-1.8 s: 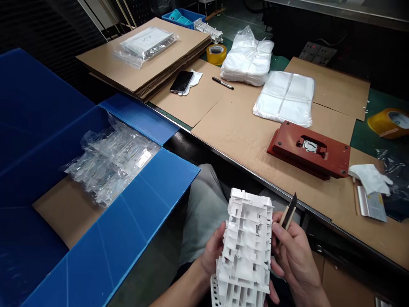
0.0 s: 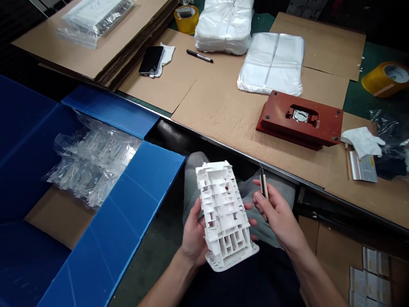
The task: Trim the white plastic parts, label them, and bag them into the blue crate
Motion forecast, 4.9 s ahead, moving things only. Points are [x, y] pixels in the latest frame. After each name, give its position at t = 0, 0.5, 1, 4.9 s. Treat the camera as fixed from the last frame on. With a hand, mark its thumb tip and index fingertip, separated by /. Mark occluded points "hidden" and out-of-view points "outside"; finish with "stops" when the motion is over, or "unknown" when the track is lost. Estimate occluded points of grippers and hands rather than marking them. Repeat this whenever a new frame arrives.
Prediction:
white plastic housing: [224, 215] [191, 202] hidden [188, 209]
wooden-handled trimming knife: [264, 188] [263, 222] [267, 213] [269, 209]
left hand: [201, 197]/[240, 197] [173, 229]/[195, 194] unknown
right hand: [257, 193]/[253, 184] [273, 238]/[258, 212] [271, 224]/[261, 209] [273, 215]/[264, 210]

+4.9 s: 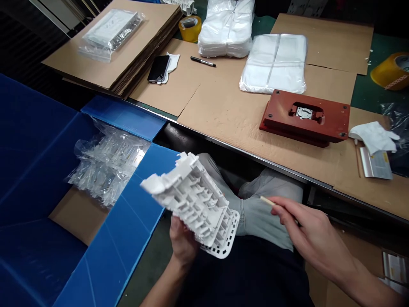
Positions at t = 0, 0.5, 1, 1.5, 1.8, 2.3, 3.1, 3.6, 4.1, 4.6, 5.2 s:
white plastic housing: [194, 205] [209, 205] [231, 216] [233, 219] [231, 212] [207, 206] [186, 200] [185, 200] [184, 201] [184, 199] [218, 201]
wooden-handled trimming knife: [273, 206] [277, 203] [247, 213] [252, 212] [251, 214] [267, 192] [253, 218] [253, 218] [251, 220] [250, 222] [272, 195]
left hand: [171, 213]/[188, 195] [186, 191]/[222, 188] [217, 195]/[238, 191] [221, 196]/[244, 198] [215, 194]/[242, 193] [213, 198]/[208, 187] [203, 198]/[173, 177] [206, 199]/[175, 179] [205, 200]/[171, 181] [205, 198]/[172, 180] [201, 191]/[206, 176]
right hand: [277, 211]/[268, 206] [270, 206]/[264, 194] [249, 290]/[225, 256] [251, 286]/[232, 251] [252, 262]/[234, 238] [264, 196]/[261, 186] [243, 230]/[244, 207] [245, 226]/[246, 205] [240, 234]/[245, 207] [238, 238]/[245, 208] [274, 202]/[268, 188]

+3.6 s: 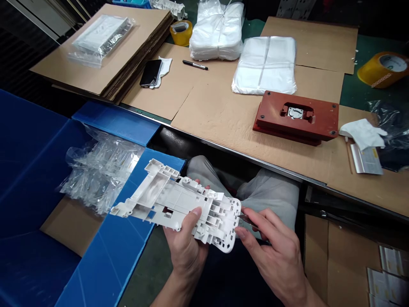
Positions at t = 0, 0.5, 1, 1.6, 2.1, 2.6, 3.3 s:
white plastic housing: [179, 206] [178, 207] [178, 205] [213, 205] [224, 253] [225, 253] [231, 247]
wooden-handled trimming knife: [248, 221] [246, 223] [245, 225] [267, 196] [279, 185] [278, 185] [257, 204]
left hand: [200, 204]/[168, 185] [199, 205]/[164, 187] [199, 203]/[165, 186] [194, 196]/[201, 179] [193, 204]/[239, 215] [196, 205]/[244, 224] [216, 209]/[239, 208]
right hand: [240, 229]/[241, 208] [236, 238]/[240, 210] [233, 243]/[240, 211] [270, 203]/[263, 189] [258, 218]/[246, 192] [256, 220]/[246, 197] [243, 211]/[244, 208]

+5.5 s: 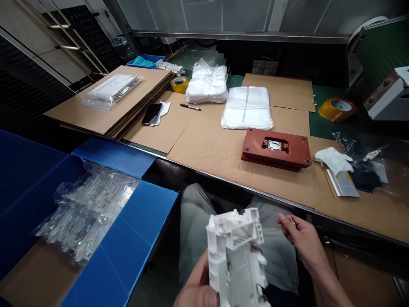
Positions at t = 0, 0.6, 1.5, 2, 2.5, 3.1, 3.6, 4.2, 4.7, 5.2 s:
white plastic housing: [238, 264] [237, 263] hidden hidden [253, 251] [244, 271] [247, 280] [245, 276] [246, 277] [241, 276]
wooden-handled trimming knife: [292, 221] [312, 233] hidden hidden [341, 299] [282, 265] [273, 262] [264, 280] [269, 283] [262, 279]
metal plate with yellow strips: hidden hidden hidden hidden [320, 272] [246, 256] [250, 264] [245, 265] [246, 268] [241, 266]
left hand: [215, 285]/[241, 238] [219, 260]/[253, 238] unknown
right hand: [279, 216]/[281, 228] [298, 226]/[297, 237] outside unknown

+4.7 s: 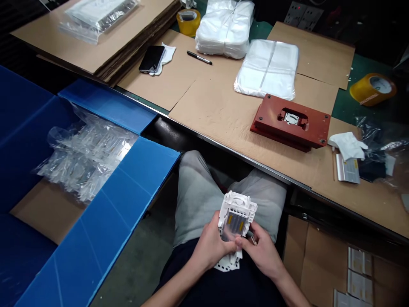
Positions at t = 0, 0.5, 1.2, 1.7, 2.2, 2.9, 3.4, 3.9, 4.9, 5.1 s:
white plastic housing: [233, 231] [229, 230] [228, 229] [231, 232] [232, 236] [221, 214] [238, 194] [260, 167] [273, 157] [275, 149]
wooden-handled trimming knife: [252, 238] [248, 234] [244, 235] [258, 228] [256, 243] [342, 161] [397, 165] [373, 181] [315, 221] [310, 219]
metal plate with yellow strips: [235, 225] [231, 223] [229, 221] [232, 225] [229, 231] [221, 213] hidden hidden hidden hidden
strip of black stickers: hidden hidden hidden hidden hidden hidden hidden [366, 157] [310, 178] [301, 180]
left hand: [243, 243]/[233, 215] [239, 243]/[231, 215] [237, 243]/[228, 215] [236, 247]/[230, 219] [240, 237]/[234, 217] [230, 215]/[216, 196] unknown
right hand: [236, 238]/[236, 221] [233, 232]/[232, 216] [232, 234]/[231, 218] [241, 221]/[237, 209] [238, 232]/[235, 221] [335, 171]/[329, 171] [384, 161]/[389, 164] [397, 157]/[403, 159] [312, 202]/[306, 195] [305, 203]/[296, 194]

